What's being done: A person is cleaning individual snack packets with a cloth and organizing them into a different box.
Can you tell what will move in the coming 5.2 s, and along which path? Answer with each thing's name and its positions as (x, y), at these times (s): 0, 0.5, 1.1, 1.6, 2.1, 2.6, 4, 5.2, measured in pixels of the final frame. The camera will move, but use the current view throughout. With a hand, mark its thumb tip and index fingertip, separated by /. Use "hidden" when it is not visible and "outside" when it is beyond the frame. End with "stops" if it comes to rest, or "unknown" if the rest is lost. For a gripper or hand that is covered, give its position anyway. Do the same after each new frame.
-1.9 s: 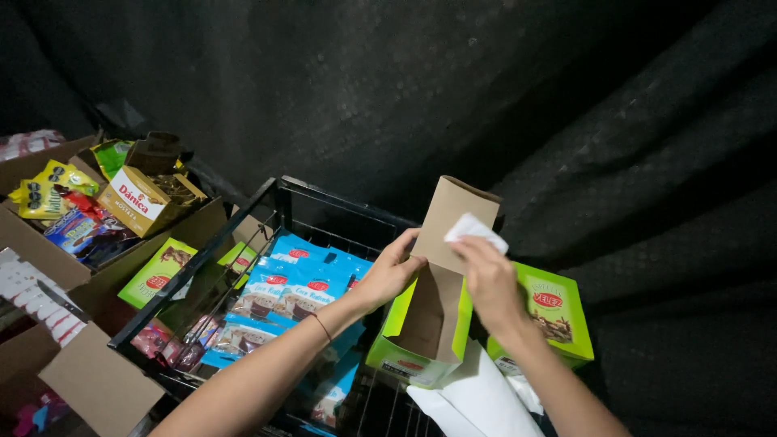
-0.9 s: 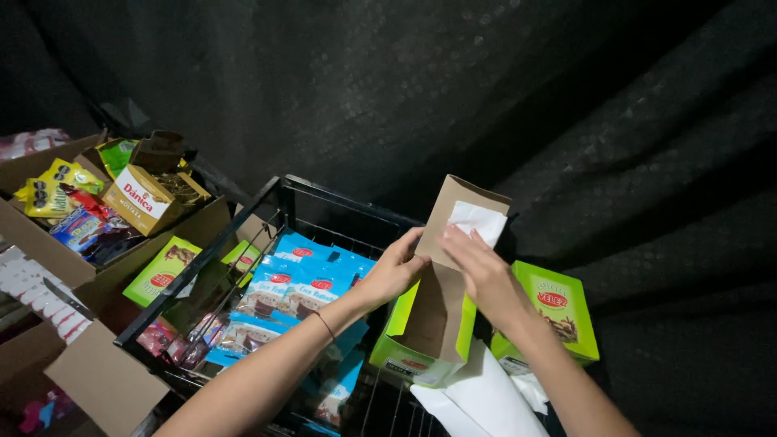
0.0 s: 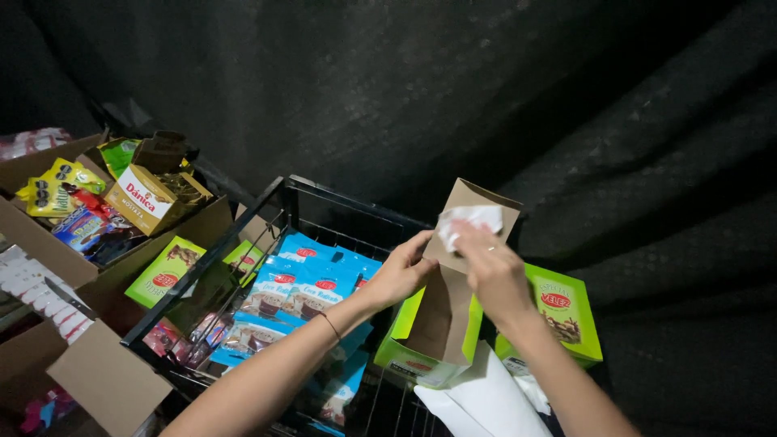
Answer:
white cleaning cloth: (470, 222) (470, 212) (484, 257) (444, 288) hidden hidden hidden hidden
left hand: (437, 263)/(450, 237) (442, 262)/(455, 236) (432, 258)/(446, 231) (429, 254)/(441, 247) (430, 254)/(444, 246) (430, 254)/(440, 248) (430, 258)/(441, 252) (430, 256)/(445, 252)
right hand: (467, 247)/(452, 244) (476, 235)/(462, 233) (488, 279)/(477, 283) (460, 313)/(439, 324) (430, 356)/(440, 364) (411, 349)/(415, 365) (428, 351)/(431, 362) (423, 348)/(435, 359)

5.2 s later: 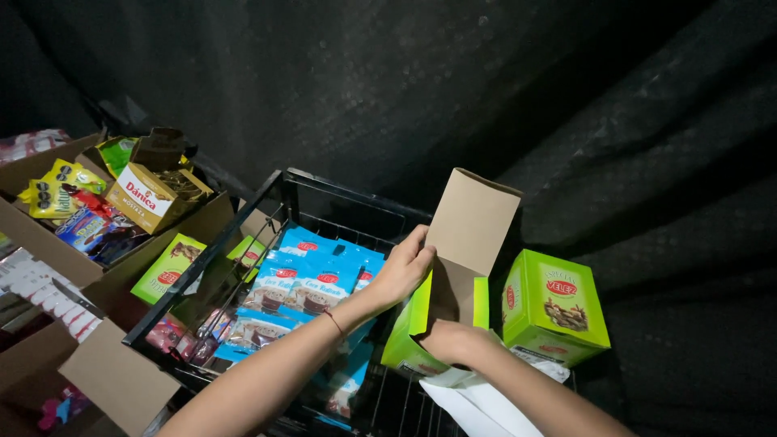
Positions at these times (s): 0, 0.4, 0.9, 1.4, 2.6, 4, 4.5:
white cleaning cloth: hidden hidden hidden (440, 278) (450, 241) (428, 235) (449, 246)
left hand: (434, 246)/(449, 241) (434, 247)/(446, 240) (434, 247)/(447, 240) (434, 245)/(446, 241) (425, 238)/(446, 235) (444, 229)/(436, 227) (418, 206)/(429, 207)
right hand: (429, 338)/(441, 348) (429, 342)/(443, 354) (438, 331)/(437, 324) (456, 296)/(451, 302) (472, 267)/(449, 256) (410, 286)/(421, 237) (476, 248)/(444, 237)

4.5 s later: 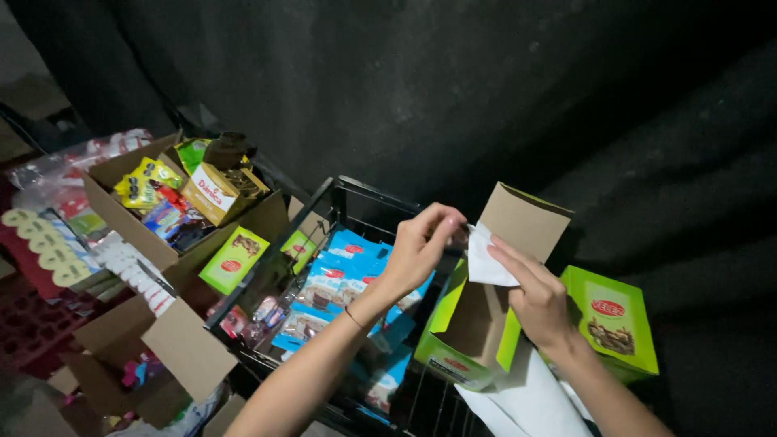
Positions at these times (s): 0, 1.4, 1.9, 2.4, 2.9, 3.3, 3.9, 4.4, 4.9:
white cleaning cloth: (488, 257) (536, 247) (527, 236) (466, 267) (480, 253) (478, 254) (485, 242) (479, 239) (470, 245)
blue snack packet: (362, 288) (499, 219) (469, 221) (464, 210) (455, 208) (455, 207) (462, 214) (478, 224) (487, 240)
left hand: (459, 218)/(470, 219) (495, 190)/(483, 203) (465, 207)/(475, 215) (440, 196)/(478, 222) (438, 195)/(477, 213) (435, 192)/(476, 208) (427, 197)/(477, 214) (434, 201)/(499, 226) (442, 204)/(509, 229)
right hand: (515, 261)/(483, 249) (533, 244)/(534, 217) (547, 246)/(532, 223) (492, 288)/(460, 261) (510, 279)/(478, 245) (509, 272)/(472, 252) (509, 262)/(480, 234) (506, 265)/(473, 233) (482, 279)/(461, 242)

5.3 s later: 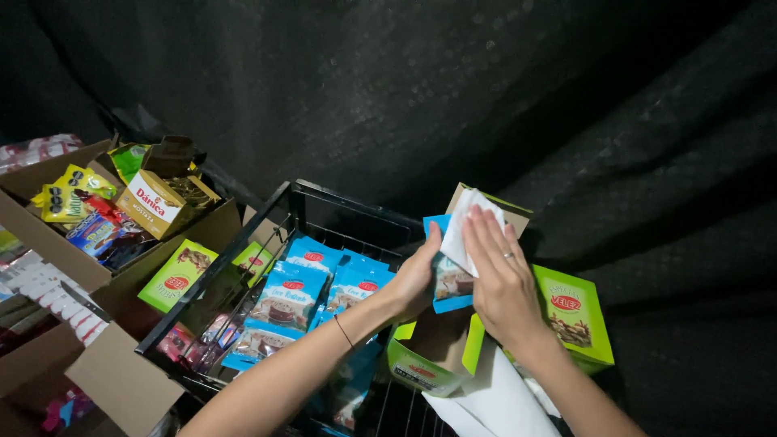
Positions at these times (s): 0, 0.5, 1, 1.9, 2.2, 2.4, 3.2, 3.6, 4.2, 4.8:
white cleaning cloth: (469, 227) (443, 249) (475, 259) (495, 252) (447, 282) (446, 284) (486, 247) (449, 263) (501, 228) (467, 239)
blue snack packet: (455, 262) (444, 232) (455, 217) (434, 216) (434, 212) (435, 213) (435, 219) (445, 219) (446, 238) (467, 262)
left hand: (438, 226)/(475, 239) (408, 209)/(467, 215) (454, 231)/(445, 183) (432, 203)/(446, 217) (428, 205)/(446, 224) (433, 196)/(449, 215) (422, 201)/(454, 216) (404, 204)/(466, 230) (420, 207)/(449, 228) (430, 222)/(471, 226)
right hand: (483, 265)/(465, 219) (408, 311)/(438, 241) (466, 270)/(472, 236) (498, 246)/(488, 237) (449, 290)/(428, 284) (441, 297)/(421, 282) (495, 259)/(471, 245) (460, 279)/(425, 261) (513, 253)/(490, 223) (438, 281)/(439, 237)

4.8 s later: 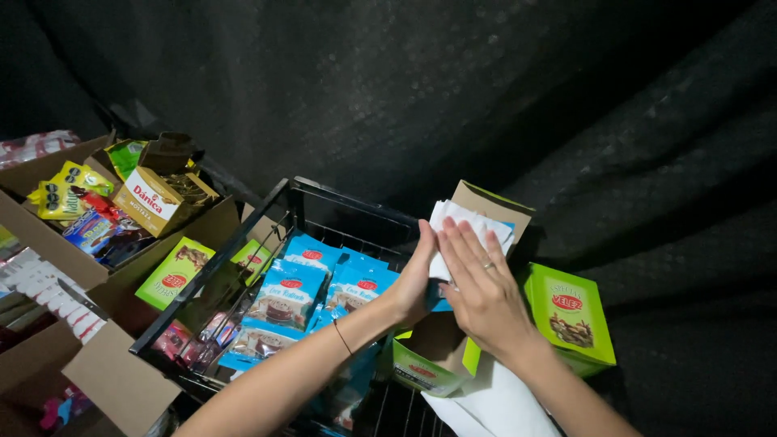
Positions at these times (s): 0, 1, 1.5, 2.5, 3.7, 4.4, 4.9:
white cleaning cloth: (466, 237) (470, 264) (522, 262) (469, 302) (477, 281) (508, 240) (472, 250)
blue snack packet: (466, 261) (466, 251) (473, 271) (438, 341) stops
blue snack packet: hidden hidden hidden hidden (377, 284) (453, 262) (462, 263)
left hand: (429, 220)/(470, 224) (466, 246)/(470, 203) (465, 234)/(448, 192) (439, 231)/(439, 207) (384, 281)/(375, 273) (441, 228)/(461, 231) (439, 230)/(463, 232)
right hand: (437, 279)/(437, 235) (432, 294)/(468, 237) (493, 251)/(496, 245) (471, 285)/(461, 275) (486, 262)/(474, 255) (522, 243)/(518, 228) (455, 277)/(434, 252)

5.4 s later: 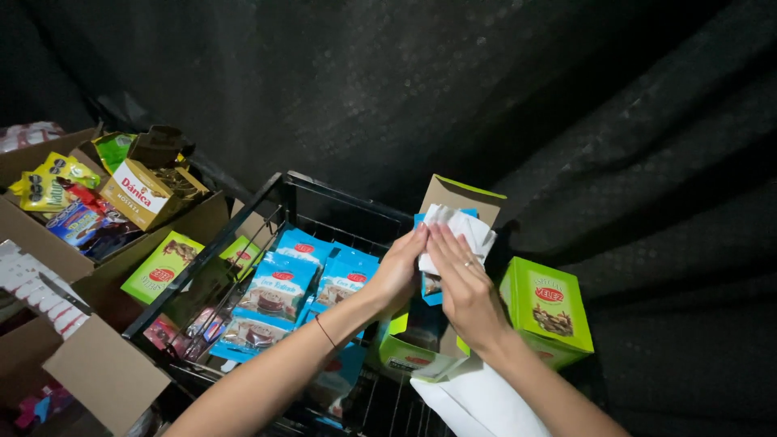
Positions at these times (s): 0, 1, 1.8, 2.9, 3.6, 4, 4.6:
white cleaning cloth: (458, 237) (480, 222) (432, 255) (462, 247) (454, 243) (451, 245) (473, 261)
blue snack packet: (446, 254) (426, 232) (420, 225) (406, 213) (422, 221) (427, 226) (447, 219)
left hand: (428, 225)/(451, 224) (391, 199)/(419, 186) (400, 213)/(433, 233) (381, 192)/(431, 194) (373, 206)/(450, 224) (416, 229)/(441, 205) (448, 241)/(421, 183)
right hand: (442, 265)/(422, 238) (478, 251)/(459, 220) (425, 283)/(392, 265) (468, 267)/(428, 256) (408, 286)/(428, 233) (452, 271)/(442, 236) (462, 266)/(457, 247)

